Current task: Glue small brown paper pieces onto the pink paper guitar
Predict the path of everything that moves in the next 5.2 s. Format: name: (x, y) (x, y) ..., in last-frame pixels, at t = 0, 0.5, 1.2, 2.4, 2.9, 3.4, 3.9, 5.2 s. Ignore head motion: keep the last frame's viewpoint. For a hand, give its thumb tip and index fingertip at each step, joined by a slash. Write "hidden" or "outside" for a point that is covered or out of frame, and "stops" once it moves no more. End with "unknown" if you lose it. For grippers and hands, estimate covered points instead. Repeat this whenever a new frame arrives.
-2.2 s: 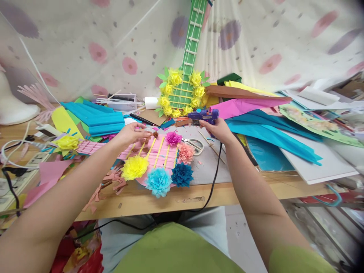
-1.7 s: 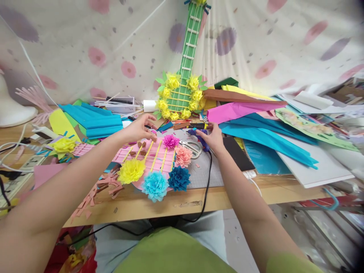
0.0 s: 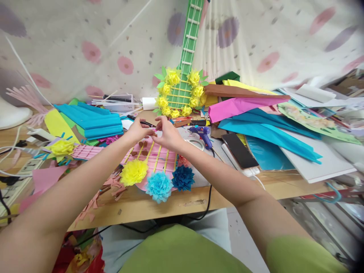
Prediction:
left hand: (156, 133)/(148, 120) (158, 131)/(148, 125) (156, 141)/(151, 140) (149, 139)/(151, 139) stops
right hand: (155, 135)/(153, 121) (156, 137)/(151, 128) (157, 142)/(157, 133) (157, 141)/(157, 141) (157, 140)/(158, 140) (158, 140)/(158, 142) (157, 144)/(157, 144) (158, 142)/(157, 144)

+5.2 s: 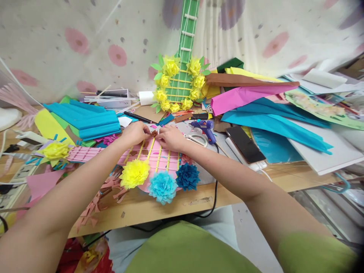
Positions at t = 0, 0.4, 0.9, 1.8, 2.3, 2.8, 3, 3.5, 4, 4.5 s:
left hand: (150, 135)/(149, 136) (153, 134)/(151, 134) (148, 136)/(145, 135) (157, 137)/(150, 142) (139, 130)/(133, 135) (146, 149)/(147, 144) (144, 145)/(146, 144) (145, 142)/(148, 142) (150, 142)/(147, 144) (151, 143)/(146, 143)
right hand: (159, 140)/(157, 141) (159, 140)/(157, 141) (166, 136)/(162, 137) (191, 132)/(184, 131) (193, 132)/(188, 129) (237, 115)/(237, 113) (230, 116)/(232, 115) (224, 118)/(227, 116) (176, 136)/(175, 130) (157, 141)/(152, 134)

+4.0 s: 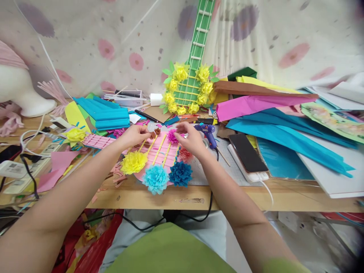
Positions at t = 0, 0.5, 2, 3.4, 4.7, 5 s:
blue-purple hot glue gun: (208, 131) (208, 131) (208, 131) (173, 126) stops
left hand: (152, 137)/(149, 139) (152, 138)/(148, 138) (153, 132)/(144, 124) (155, 136)/(145, 127) stops
right hand: (175, 134)/(175, 129) (158, 138)/(155, 130) (202, 128)/(211, 123) (167, 134)/(169, 130) stops

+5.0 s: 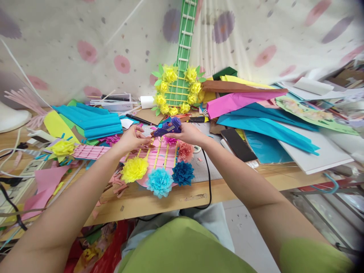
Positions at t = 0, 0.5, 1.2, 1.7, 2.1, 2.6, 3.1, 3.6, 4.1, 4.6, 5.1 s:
blue-purple hot glue gun: (170, 127) (182, 118) (203, 127) stops
small brown paper piece: (152, 139) (152, 140) (154, 126) (161, 128) (161, 125) (158, 128) (156, 131) stops
left hand: (154, 142)/(144, 132) (154, 141)/(145, 132) (153, 124)/(153, 111) (159, 131)/(170, 115) (160, 128)/(167, 116) (159, 130)/(162, 119) (156, 133)/(163, 125) (155, 132)/(163, 126) (155, 129)/(160, 126) (155, 127)/(159, 126) (158, 125)/(158, 126)
right hand: (165, 135)/(167, 132) (176, 124)/(178, 126) (199, 121)/(208, 113) (160, 129)/(165, 114) (163, 126)/(168, 113) (159, 129)/(164, 119) (157, 133)/(161, 125) (156, 134)/(161, 127) (154, 135)/(160, 129) (156, 137)/(159, 131) (160, 138)/(158, 134)

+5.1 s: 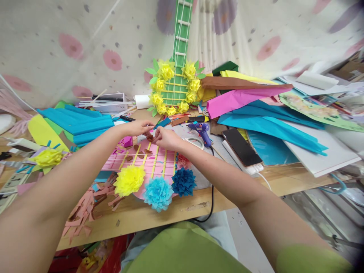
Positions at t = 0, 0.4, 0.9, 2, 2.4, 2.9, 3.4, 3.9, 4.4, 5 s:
small brown paper piece: hidden hidden hidden hidden (140, 147) (148, 147) (147, 141) stops
left hand: (155, 128)/(155, 129) (154, 127)/(154, 129) (150, 127)/(149, 128) (138, 134)/(138, 122) (145, 148)/(149, 143) (145, 148)/(149, 139) (147, 143)/(141, 133) (150, 148)/(144, 134) (150, 149)/(148, 134) (148, 144)/(139, 136)
right hand: (157, 142)/(155, 138) (157, 142)/(154, 138) (167, 141)/(161, 134) (211, 130)/(213, 128) (202, 134)/(207, 130) (211, 130)/(217, 126) (149, 141)/(156, 132) (151, 145)/(146, 130) (150, 144)/(134, 130) (146, 143)/(151, 124)

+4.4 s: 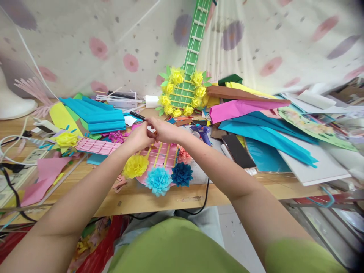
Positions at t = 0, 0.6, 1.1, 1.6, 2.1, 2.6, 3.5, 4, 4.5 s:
blue-purple hot glue gun: (202, 131) (202, 131) (202, 131) (202, 131) (201, 130) (203, 132) (170, 123) (170, 125) (169, 126)
small brown paper piece: (155, 136) (153, 135) (154, 136) (142, 135) (135, 128) (137, 121) (149, 129) (150, 131) (151, 132)
left hand: (155, 142)/(155, 128) (155, 137)/(147, 129) (155, 138)/(147, 128) (144, 134)/(130, 124) (136, 127)/(123, 118) (137, 120)/(125, 110) (149, 130)/(140, 117) (150, 131)/(142, 118) (151, 132)/(144, 119)
right hand: (155, 138)/(144, 123) (152, 136)/(158, 121) (154, 136)/(156, 120) (210, 122)/(218, 119) (196, 134)/(201, 134) (198, 133)/(203, 133) (167, 130)/(167, 126) (166, 132)/(165, 128) (165, 133)/(166, 130)

